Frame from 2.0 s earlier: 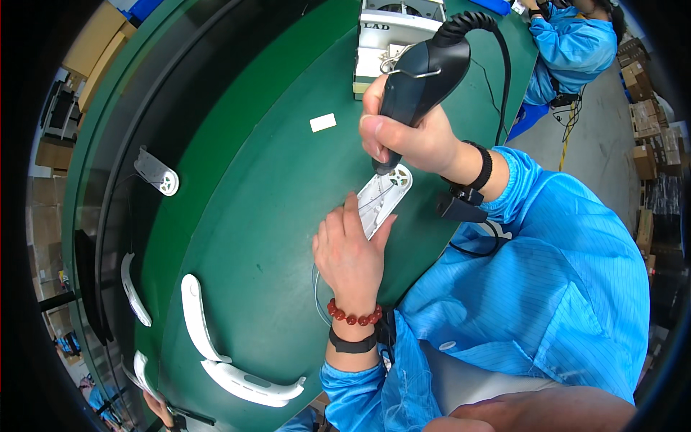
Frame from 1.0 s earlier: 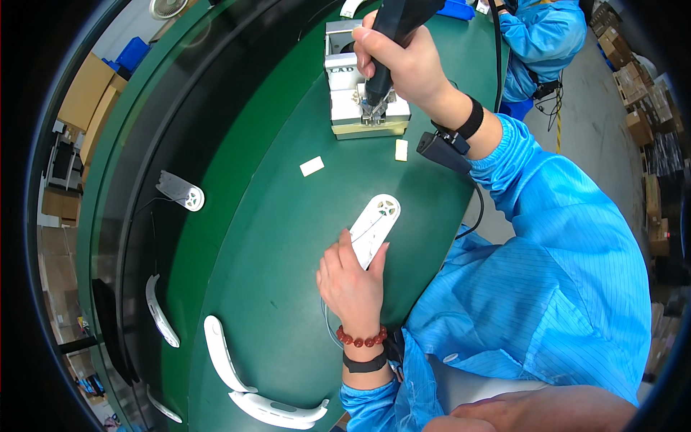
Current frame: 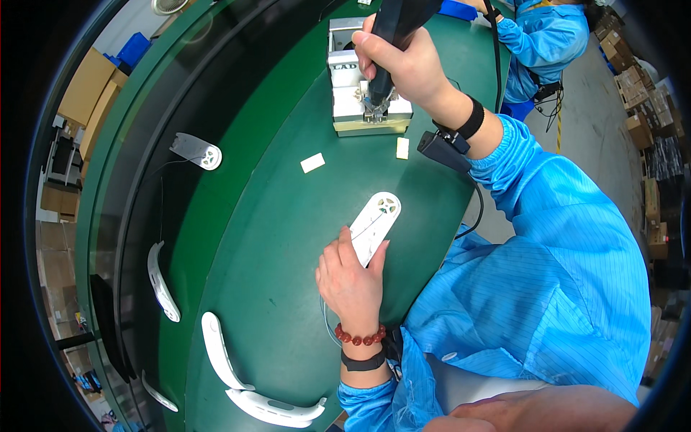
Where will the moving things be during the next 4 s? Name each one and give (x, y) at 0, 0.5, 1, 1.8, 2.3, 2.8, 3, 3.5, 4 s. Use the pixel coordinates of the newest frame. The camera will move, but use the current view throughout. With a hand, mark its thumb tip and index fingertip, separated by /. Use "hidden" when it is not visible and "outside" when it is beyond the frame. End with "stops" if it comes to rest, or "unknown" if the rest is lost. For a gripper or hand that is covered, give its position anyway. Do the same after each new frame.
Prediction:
black electric screwdriver: (392, 30) (387, 29) (422, 105) (430, 127) (441, 96) (393, 34) (388, 36) (391, 32) (413, 95)
right hand: (357, 40)/(365, 50) (347, 41)/(358, 54) (383, 129)/(385, 121) (386, 170)/(391, 163) (405, 120)/(402, 118) (357, 37)/(367, 51) (354, 42)/(364, 56) (356, 39)/(364, 54) (376, 113)/(383, 116)

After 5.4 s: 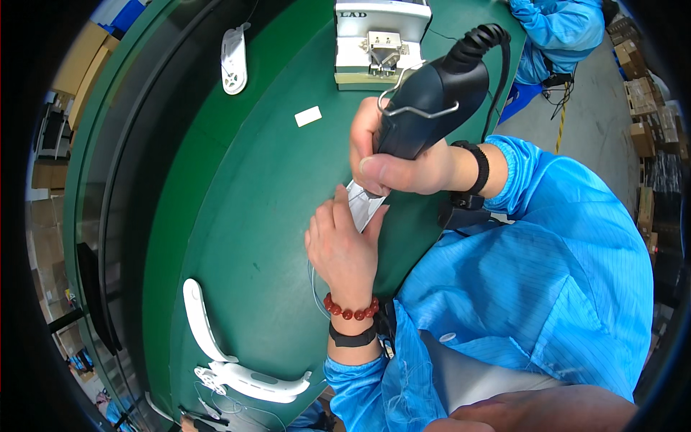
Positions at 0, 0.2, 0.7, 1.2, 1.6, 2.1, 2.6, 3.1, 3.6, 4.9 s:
black electric screwdriver: (419, 117) (420, 132) (407, 158) (383, 150) (388, 134) (343, 156) (360, 160) (350, 166) (334, 158) (332, 160)
white curved plastic housing with wire: (360, 207) (361, 207) (363, 210) (368, 213) (377, 203) (177, 118) (195, 134) outside stops
left hand: (379, 208)/(340, 188) (377, 210)/(340, 190) (365, 215)/(336, 191) (367, 213)/(337, 204) (364, 214)/(327, 201) (184, 165)/(153, 144) (250, 152)/(221, 133) (349, 193)/(347, 186) (339, 196)/(334, 195) (336, 203)/(327, 200)
right hand: (359, 174)/(364, 155) (359, 190)/(363, 166) (360, 202)/(358, 178) (344, 196)/(347, 170) (347, 175)/(356, 159) (327, 190)/(340, 192) (345, 193)/(350, 190) (337, 181)/(331, 178) (314, 174)/(317, 180) (309, 178)/(320, 188)

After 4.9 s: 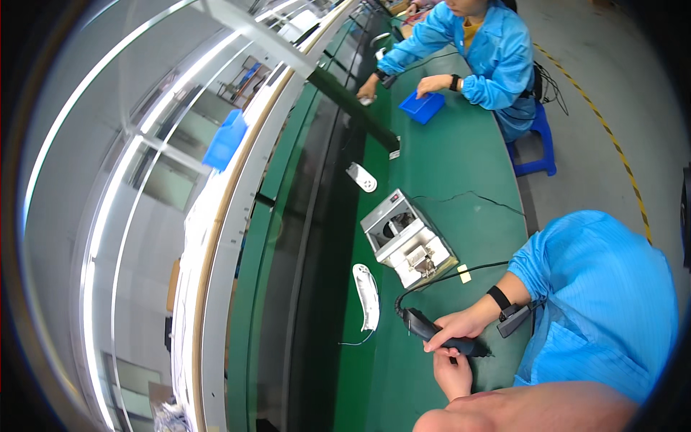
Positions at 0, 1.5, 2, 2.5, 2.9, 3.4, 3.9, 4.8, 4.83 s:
black electric screwdriver: (437, 333) (440, 340) (440, 340) (444, 338) (444, 336) (444, 336) (438, 336) (424, 347) (424, 350)
left hand: (458, 349)/(452, 350) (461, 361)/(456, 363) (461, 362)/(454, 360) (464, 358)/(458, 361) (472, 356)/(465, 360) (472, 357)/(466, 357) (463, 356)/(459, 355) (455, 361)/(433, 354) (453, 362)/(432, 356)
right hand: (427, 351)/(438, 351) (427, 359)/(442, 358) (427, 359)/(443, 359) (429, 358)/(442, 357) (436, 356)/(445, 356) (436, 355)/(442, 358) (428, 352)/(435, 354) (414, 365)/(413, 364) (416, 369)/(415, 367)

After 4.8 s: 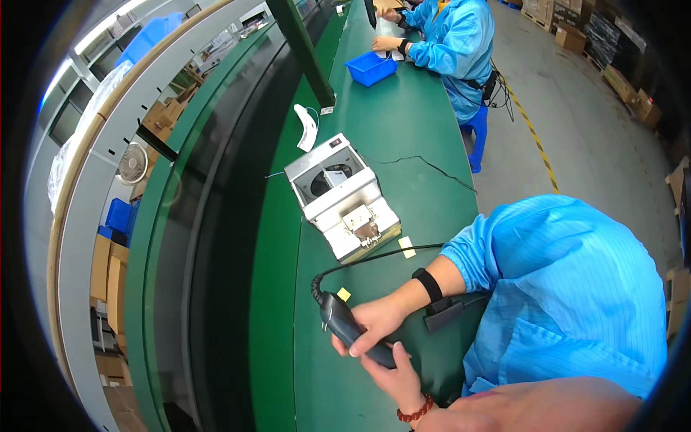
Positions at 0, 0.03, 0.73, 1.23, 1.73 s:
left hand: (391, 348)/(363, 340) (390, 349)/(361, 342) (381, 352)/(351, 348) stops
right hand: (351, 356)/(345, 353) (354, 360)/(348, 357) (362, 370)/(361, 364) stops

